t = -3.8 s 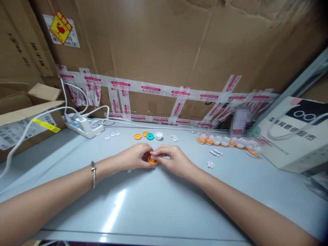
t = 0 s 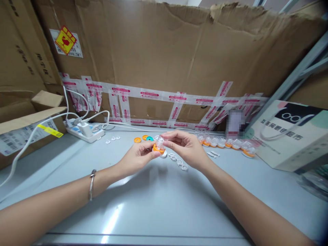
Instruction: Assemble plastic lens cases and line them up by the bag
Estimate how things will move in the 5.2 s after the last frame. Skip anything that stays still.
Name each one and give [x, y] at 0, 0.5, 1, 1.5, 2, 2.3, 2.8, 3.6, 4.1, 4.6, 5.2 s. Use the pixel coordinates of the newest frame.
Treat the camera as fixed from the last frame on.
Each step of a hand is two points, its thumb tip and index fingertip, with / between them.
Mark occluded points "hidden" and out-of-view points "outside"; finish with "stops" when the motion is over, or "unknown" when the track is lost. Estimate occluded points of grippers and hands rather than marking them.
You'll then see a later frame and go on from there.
orange round case base: [159, 150] [158, 151] [161, 152] [158, 153] [156, 150] [183, 130] [240, 154] stops
white perforated insert: [159, 144] [159, 147] [162, 148] [159, 149] [160, 149] [187, 128] [242, 150] [244, 148] [241, 148] stops
clear plastic dome cover: [160, 141] [159, 144] [163, 146] [159, 147] [161, 149] [188, 128] [243, 148] [247, 145] [243, 147] stops
small white hub disc: [108, 141] [108, 141] [108, 141] [108, 141] [108, 141] [108, 141] [108, 141] [109, 141] [109, 141] [153, 165] [155, 165]
left hand: [161, 152]/[167, 151] [160, 154]/[166, 150] [163, 154]/[167, 151] [163, 156]/[159, 149] [160, 156]/[157, 147] [159, 154]/[155, 140] [154, 148]/[155, 142] [127, 137]/[128, 136] [108, 141]/[108, 141] [149, 164]/[150, 167] [139, 137]/[138, 137]
right hand: [163, 144]/[163, 140] [161, 147]/[163, 146] [163, 142]/[167, 145] [158, 146]/[163, 145] [153, 153]/[155, 146] [182, 134]/[184, 130] [238, 152]/[239, 149] [239, 146]/[245, 141] [252, 146]/[260, 152] [215, 154]/[221, 160] [183, 158]/[187, 160]

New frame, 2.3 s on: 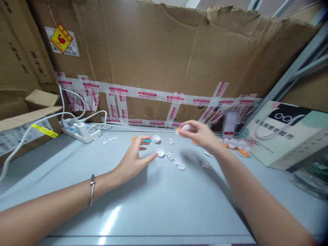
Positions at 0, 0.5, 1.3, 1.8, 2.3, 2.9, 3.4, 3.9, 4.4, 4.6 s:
orange round case base: [180, 129] [236, 153] stops
white perforated insert: [184, 128] [238, 149] [240, 147] [237, 147] stops
clear plastic dome cover: [186, 127] [239, 147] [243, 145] [238, 146] stops
small white hub disc: [105, 142] [105, 142] [106, 142] [107, 141] [150, 164] [153, 165] [153, 165] [153, 165] hidden hidden
orange round case disc: [134, 140] [134, 140] [134, 140] [134, 140] [134, 140] [134, 140] [134, 140] [138, 140] [153, 162] [153, 163]
left hand: [157, 153]/[153, 140] [152, 147]/[153, 142] [125, 137]/[126, 136] [105, 141]/[105, 141] [147, 163]/[148, 167] [137, 137]/[136, 137] [116, 129]/[120, 129] [140, 143]/[138, 141] [154, 168]/[159, 158] [154, 169]/[158, 157]
right hand: [179, 134]/[181, 130] [234, 151]/[236, 149] [235, 146]/[241, 141] [248, 145]/[255, 151] [212, 154]/[217, 159] [181, 157]/[185, 159] [180, 161]/[183, 163] [180, 162]/[184, 163] [179, 161]/[180, 163] [170, 164]/[164, 162]

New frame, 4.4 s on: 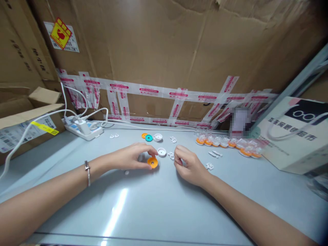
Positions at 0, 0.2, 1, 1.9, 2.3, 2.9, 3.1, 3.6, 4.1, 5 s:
left hand: [153, 169]/[158, 158] [153, 170]/[158, 157] [105, 158]/[106, 158] [128, 142]/[129, 143] [126, 120]/[125, 121] [130, 119]/[128, 120] [135, 126]/[133, 127] [153, 161]/[154, 163] [152, 161]/[155, 165] [145, 169]/[155, 166]
right hand: [180, 162]/[181, 165] [170, 165]/[164, 163] [167, 167]/[159, 165] [167, 166]/[159, 164] [168, 165]/[161, 164] [163, 173]/[153, 167] [163, 175]/[152, 167] [162, 176]/[149, 169] [162, 175]/[149, 168] [161, 167]/[151, 162]

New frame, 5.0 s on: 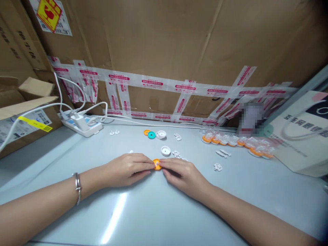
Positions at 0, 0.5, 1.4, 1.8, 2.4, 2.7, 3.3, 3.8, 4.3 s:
tiny white gear: [129, 156] [129, 156] [129, 156] [129, 154] [131, 152] [154, 165] stops
left hand: [148, 173]/[159, 170] [148, 169]/[161, 167] [137, 149]/[145, 145] [130, 157]/[131, 153] [128, 154]/[131, 157] [148, 164]/[153, 167] [151, 166]/[156, 170] [138, 147]/[138, 146] [134, 153]/[135, 155]
right hand: [166, 170]/[156, 165] [166, 171]/[155, 167] [165, 174]/[154, 167] [164, 173]/[155, 163] [162, 173]/[155, 163] [160, 173]/[155, 164] [160, 172]/[156, 165] [160, 173]/[156, 166] [162, 169]/[161, 159]

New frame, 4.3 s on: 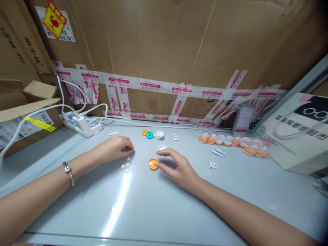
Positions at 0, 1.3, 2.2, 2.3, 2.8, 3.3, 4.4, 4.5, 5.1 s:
tiny white gear: [132, 151] [154, 164] [154, 165] [154, 164] [154, 165] [156, 165] [156, 165] [156, 165] hidden
white round plastic cup: [159, 135] [159, 135] [159, 135] [159, 135] [159, 135] [159, 135] [151, 139] [149, 146] [152, 159]
left hand: [133, 151]/[133, 153] [142, 166]/[151, 166] [142, 167]/[151, 167] [142, 167]/[150, 167] [142, 167]/[151, 166] [141, 138]/[145, 135] [150, 137]/[155, 132] [149, 143]/[154, 139] [150, 161]/[157, 157]
right hand: [159, 165]/[157, 155] [160, 165]/[154, 165] [160, 167]/[154, 167] [160, 167]/[154, 167] [159, 169]/[154, 166] [156, 174]/[158, 158] [156, 172]/[160, 157] [155, 173]/[159, 156] [154, 172]/[153, 162]

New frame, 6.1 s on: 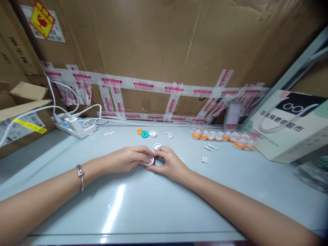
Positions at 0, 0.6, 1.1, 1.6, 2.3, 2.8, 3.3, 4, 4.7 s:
orange round case disc: hidden hidden [154, 150] [156, 151] [156, 154] [155, 156] [155, 156] [154, 158] [147, 163]
white round plastic cup: [150, 161] [149, 159] [150, 147] [152, 150] [151, 154] [150, 156] [149, 156] [149, 158] [148, 159]
left hand: [145, 162]/[155, 166] [146, 165]/[152, 167] [146, 155]/[152, 153] [148, 157]/[155, 154] [148, 160]/[154, 147] [148, 162]/[154, 151] [147, 162]/[154, 152] [145, 162]/[154, 153] [146, 162]/[155, 156]
right hand: [149, 169]/[150, 160] [152, 167]/[150, 161] [158, 150]/[150, 151] [159, 150]/[152, 150] [158, 155]/[152, 156] [158, 156]/[151, 157] [157, 156]/[150, 158] [157, 157]/[151, 160] [154, 157]/[147, 162]

